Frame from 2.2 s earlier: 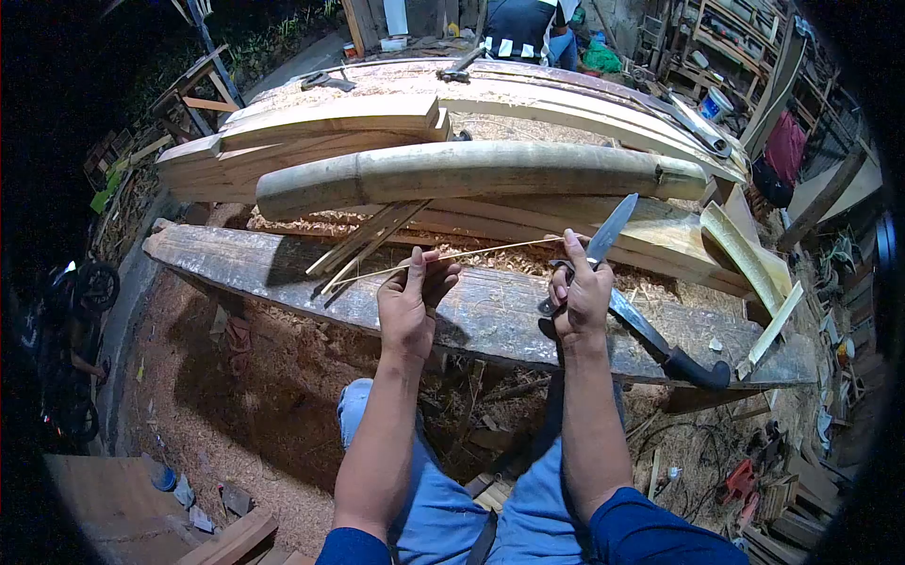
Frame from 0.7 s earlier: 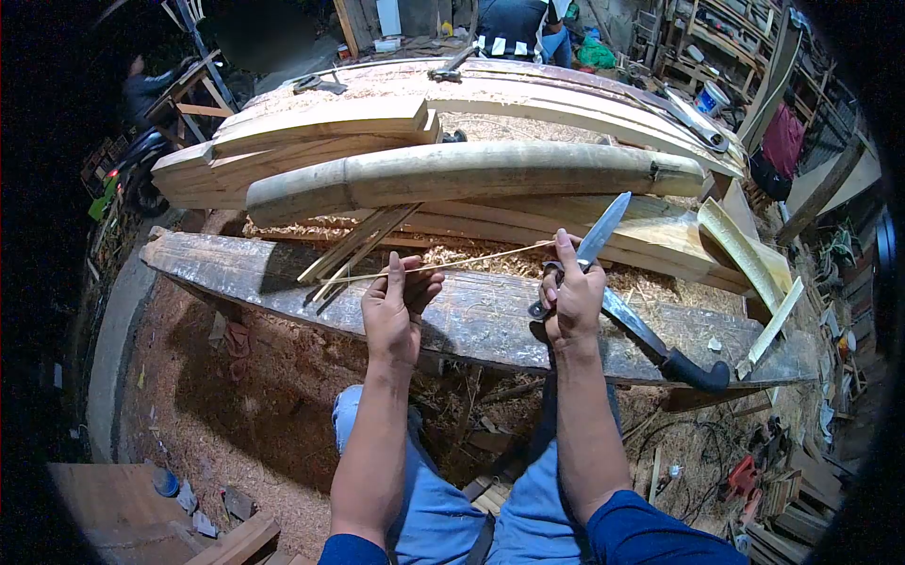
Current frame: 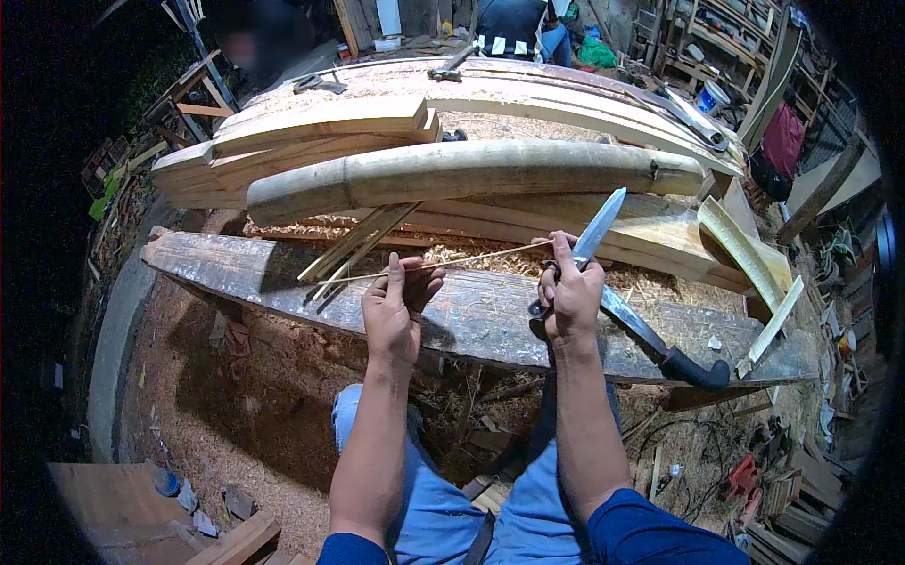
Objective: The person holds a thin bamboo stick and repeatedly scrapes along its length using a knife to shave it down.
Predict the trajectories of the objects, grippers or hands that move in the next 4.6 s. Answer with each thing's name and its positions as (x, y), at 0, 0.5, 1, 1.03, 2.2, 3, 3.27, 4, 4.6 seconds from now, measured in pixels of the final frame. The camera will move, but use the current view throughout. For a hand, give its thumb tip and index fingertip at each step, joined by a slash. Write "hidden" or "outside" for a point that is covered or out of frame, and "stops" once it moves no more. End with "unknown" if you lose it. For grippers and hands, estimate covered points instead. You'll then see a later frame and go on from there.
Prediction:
thin bamboo stick: (433, 264) (434, 261) (432, 262) (431, 261) (430, 260) (426, 261) (426, 261) (407, 269) (395, 271)
pointed steel knife: (585, 246) (585, 245) (582, 244) (581, 244) (585, 244) (582, 244) (583, 243) (576, 240) (567, 243)
left hand: (390, 258)/(416, 256) (386, 257)/(414, 256) (385, 257)/(414, 256) (384, 257)/(414, 255) (377, 258)/(404, 253) (387, 258)/(397, 247) (386, 259)/(398, 249) (415, 267)/(414, 257) (398, 262)/(398, 259)
right hand: (559, 232)/(552, 235) (556, 234)/(549, 235) (555, 236)/(544, 236) (555, 235)/(545, 236) (565, 230)/(552, 241) (555, 230)/(546, 237) (552, 232)/(545, 238) (536, 238)/(534, 242) (521, 243)/(520, 248)

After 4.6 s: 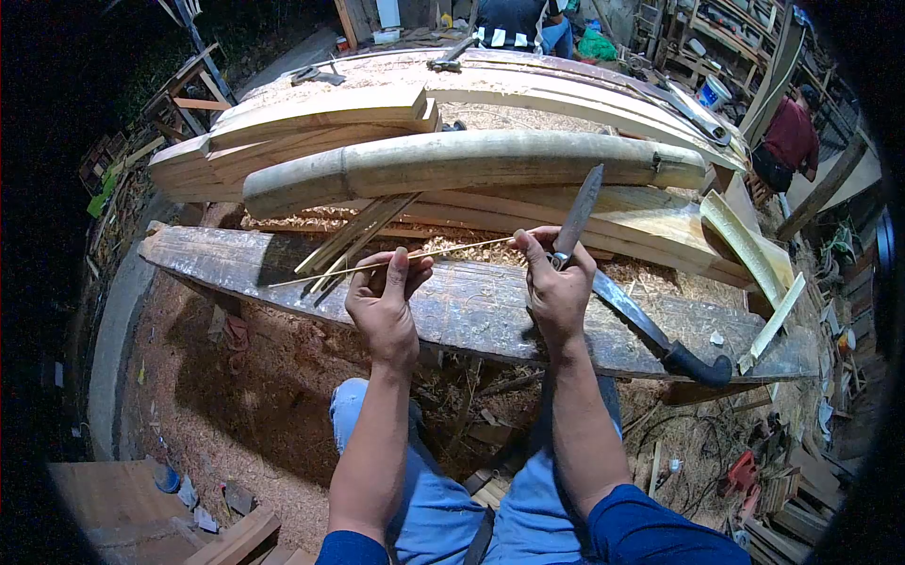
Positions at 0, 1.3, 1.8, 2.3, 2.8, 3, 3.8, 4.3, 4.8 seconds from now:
thin bamboo stick: (393, 263) (379, 299) (331, 450) (363, 482) (374, 499) (377, 498) (384, 494) stops
pointed steel knife: (570, 234) (557, 249) (406, 317) (360, 383) (391, 422) (405, 431) (402, 464) (401, 457) (400, 437)
left hand: (396, 254)/(396, 250) (372, 294)/(375, 279) (266, 516)/(283, 501) (366, 505)/(375, 499) (379, 501)/(378, 490) (381, 497)/(376, 484) (387, 494)/(381, 482) (386, 497)/(380, 485) (386, 500)/(385, 489)
right hand: (522, 234)/(522, 239) (525, 234)/(505, 260) (387, 342)/(394, 346) (367, 409)/(359, 402) (408, 428)/(391, 418) (419, 435)/(403, 423) (438, 474)/(401, 468) (432, 467)/(396, 463) (428, 456)/(392, 444)

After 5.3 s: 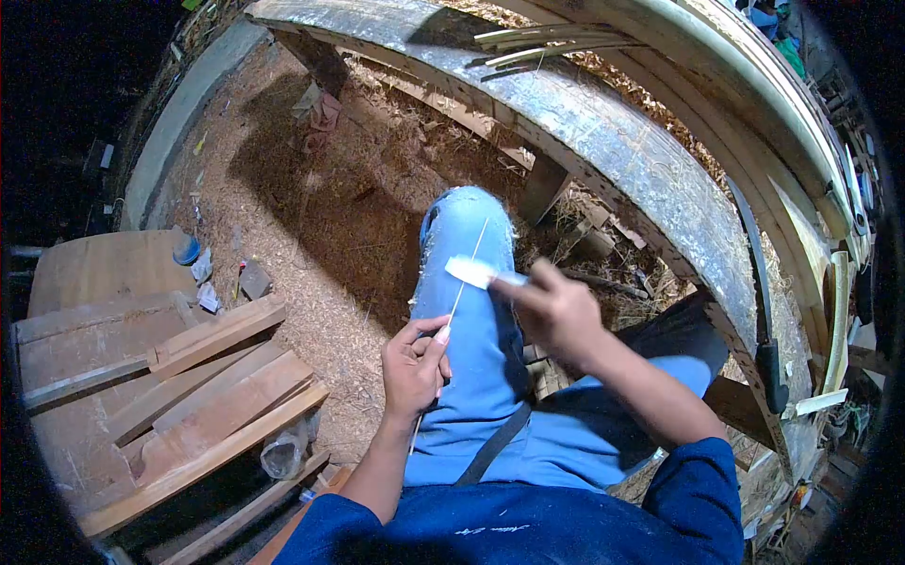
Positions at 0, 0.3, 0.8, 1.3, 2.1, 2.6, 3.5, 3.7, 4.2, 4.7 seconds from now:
pointed steel knife: (499, 280) (497, 280) (532, 232) (528, 243) (505, 269) (512, 272) (519, 260) (490, 314) (522, 240) (505, 281)
right hand: (523, 313)/(493, 282) (523, 312)/(489, 284) (533, 243)/(533, 229) (547, 269)/(514, 220) (533, 294)/(487, 258) (524, 293)/(492, 249) (532, 281)/(497, 243) (525, 337)/(473, 295) (540, 268)/(507, 215) (525, 293)/(492, 260)

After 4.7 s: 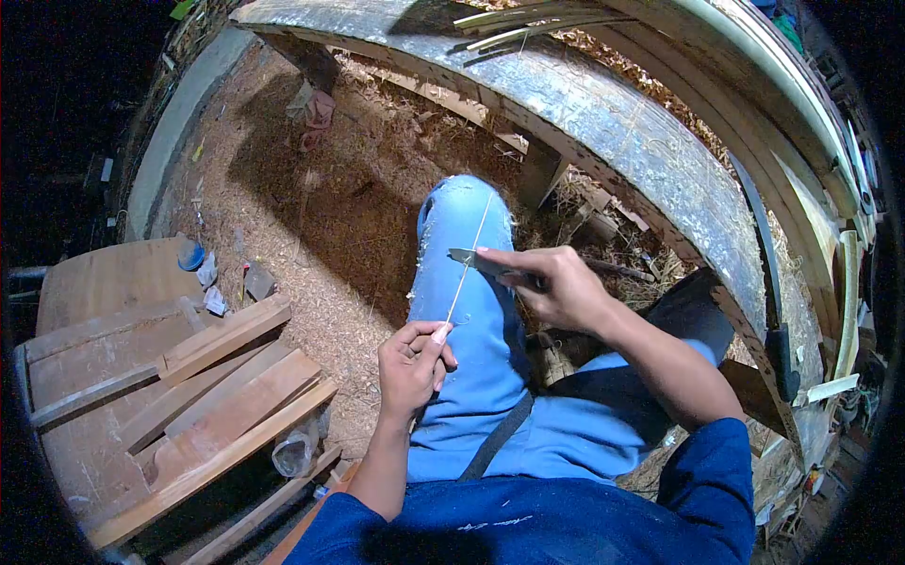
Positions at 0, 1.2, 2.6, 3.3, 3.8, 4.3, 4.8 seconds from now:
pointed steel knife: (499, 270) (495, 282) (521, 230) (518, 239) (503, 270) (503, 267) (514, 241)
right hand: (521, 282)/(484, 249) (514, 298)/(474, 263) (532, 250)/(501, 206) (534, 263)/(499, 218) (535, 292)/(482, 249) (538, 295)/(482, 257) (541, 269)/(491, 220)

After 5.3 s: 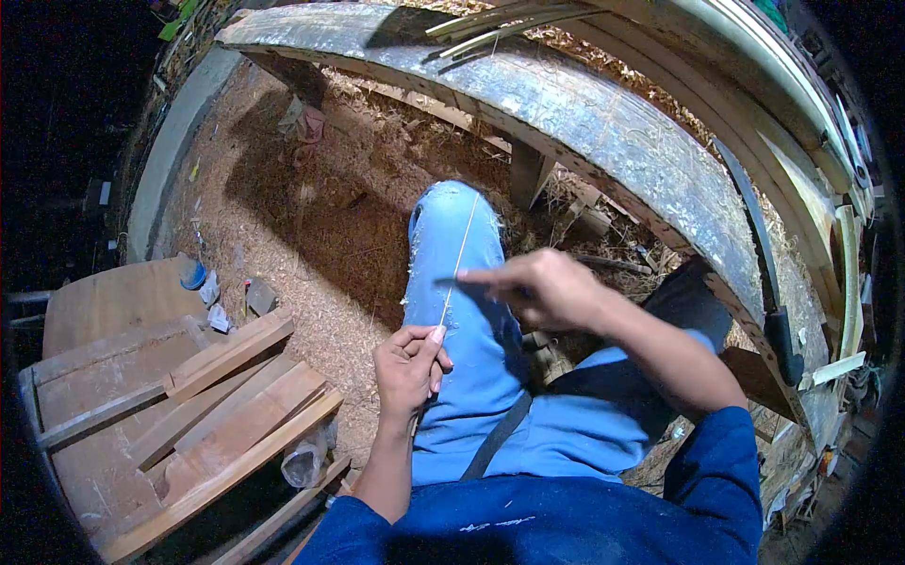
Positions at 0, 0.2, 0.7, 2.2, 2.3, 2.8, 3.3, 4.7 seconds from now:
pointed steel knife: (488, 288) (509, 221) (486, 290) (483, 292) (480, 298) (482, 290) (497, 247) (477, 308)
right hand: (528, 303)/(467, 276) (537, 251)/(491, 201) (512, 295)/(463, 271) (528, 317)/(460, 286) (520, 315)/(456, 281) (524, 308)/(461, 279) (516, 266)/(476, 228) (509, 317)/(457, 292)

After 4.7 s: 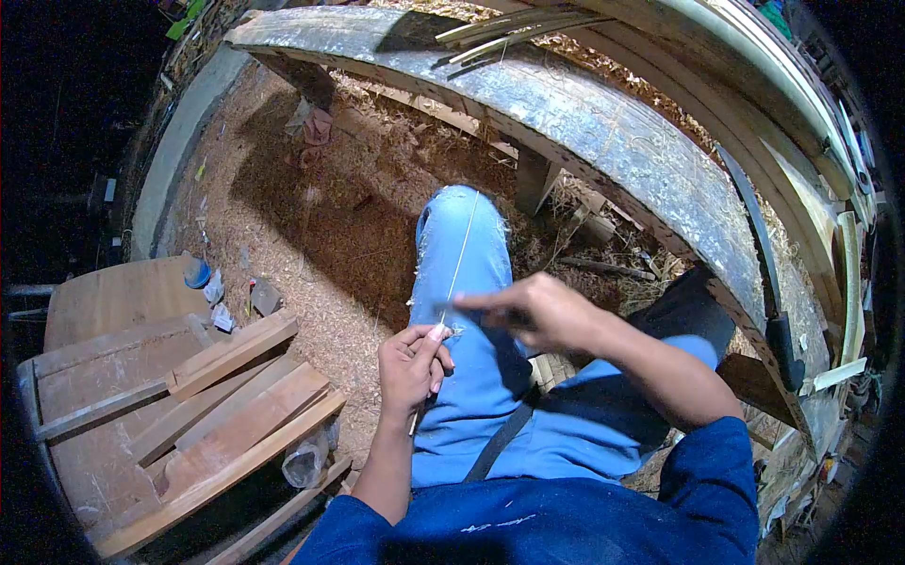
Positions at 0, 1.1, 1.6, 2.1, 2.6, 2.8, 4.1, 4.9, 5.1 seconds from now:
pointed steel knife: (482, 311) (492, 283) (505, 248) (486, 306) (499, 258) (504, 244) (511, 235) (511, 254) (511, 247)
right hand: (514, 320)/(463, 295) (526, 308)/(470, 270) (529, 288)/(483, 237) (525, 324)/(464, 295) (530, 285)/(478, 245) (547, 278)/(489, 230) (535, 259)/(490, 214) (526, 272)/(485, 237) (521, 264)/(484, 230)

